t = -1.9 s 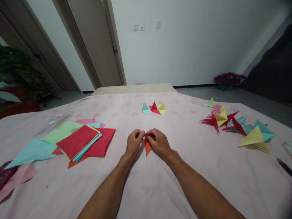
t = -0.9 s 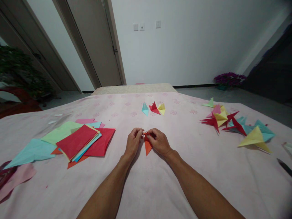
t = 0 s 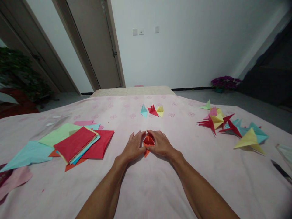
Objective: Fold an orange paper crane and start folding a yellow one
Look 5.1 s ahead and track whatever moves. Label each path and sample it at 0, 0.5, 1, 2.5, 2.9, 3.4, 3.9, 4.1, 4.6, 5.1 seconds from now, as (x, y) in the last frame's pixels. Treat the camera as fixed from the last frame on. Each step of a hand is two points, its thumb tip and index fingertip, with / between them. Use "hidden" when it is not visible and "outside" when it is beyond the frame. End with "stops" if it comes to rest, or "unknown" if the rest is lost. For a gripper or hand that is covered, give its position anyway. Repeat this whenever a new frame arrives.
orange paper crane: (148, 143) (148, 145) (162, 123) (169, 110) stops
left hand: (145, 147)/(147, 133) (134, 141)/(136, 128) (134, 140)/(138, 131) (137, 137)/(141, 134) (137, 137)/(141, 134) (137, 137)/(141, 135) (137, 137)/(141, 135) (137, 137)/(141, 135) (136, 137)/(141, 134) (142, 148)/(143, 139)
right hand: (147, 147)/(147, 131) (154, 142)/(154, 141) (165, 123)/(164, 122) (170, 111)/(170, 110) (168, 109)/(169, 111) (168, 111)/(168, 110) (169, 112)/(169, 109) (170, 112)/(170, 108) (178, 119)/(176, 113) (158, 141)/(156, 134)

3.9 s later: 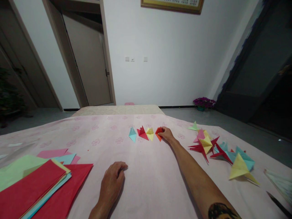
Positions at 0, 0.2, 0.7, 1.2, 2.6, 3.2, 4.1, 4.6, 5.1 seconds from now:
red paper sheet: (29, 187) (29, 187) (29, 187) (29, 187) (34, 183) stops
left hand: (121, 173)/(126, 168) (121, 173)/(126, 168) (120, 172)/(126, 167) (126, 191)/(129, 174) (22, 212)/(19, 208) (18, 210)/outside outside/(5, 213) (29, 206)/(23, 197) (26, 200)/(21, 203)
right hand: (159, 134)/(159, 131) (160, 134)/(159, 129) (168, 143)/(166, 136) (147, 175)/(145, 164) (149, 176)/(147, 167) stops

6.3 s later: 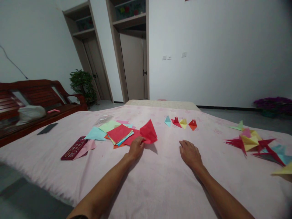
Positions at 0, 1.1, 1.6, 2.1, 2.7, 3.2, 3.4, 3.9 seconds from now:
red paper sheet: (148, 132) (158, 143) (157, 141) (131, 132) (93, 130) stops
left hand: (142, 142)/(145, 140) (148, 147)/(151, 142) (147, 146)/(152, 141) (122, 128)/(127, 123) (105, 133)/(106, 129) (123, 137)/(122, 133) (122, 135)/(123, 134) (117, 131)/(117, 126)

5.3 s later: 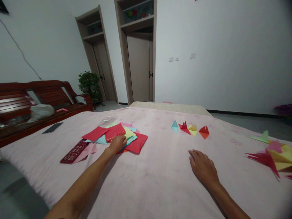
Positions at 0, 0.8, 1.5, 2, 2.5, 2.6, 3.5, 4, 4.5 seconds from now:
yellow paper sheet: (129, 134) (129, 133) (129, 133) (129, 133) (129, 133) (129, 133) (176, 155) (178, 157) (123, 122)
left hand: (126, 139)/(125, 143) (125, 138)/(125, 140) (126, 139)/(125, 141) (126, 138)/(125, 140) (126, 138)/(125, 139) (125, 137)/(125, 139) (171, 163)/(178, 160) (170, 158)/(176, 155) (116, 127)/(117, 120)
right hand: (193, 158)/(190, 152) (193, 158)/(190, 152) (192, 158)/(190, 152) (193, 158)/(190, 152) (193, 158)/(190, 152) (193, 158)/(190, 152) (189, 163)/(181, 150) (193, 163)/(182, 154) (188, 157)/(184, 152)

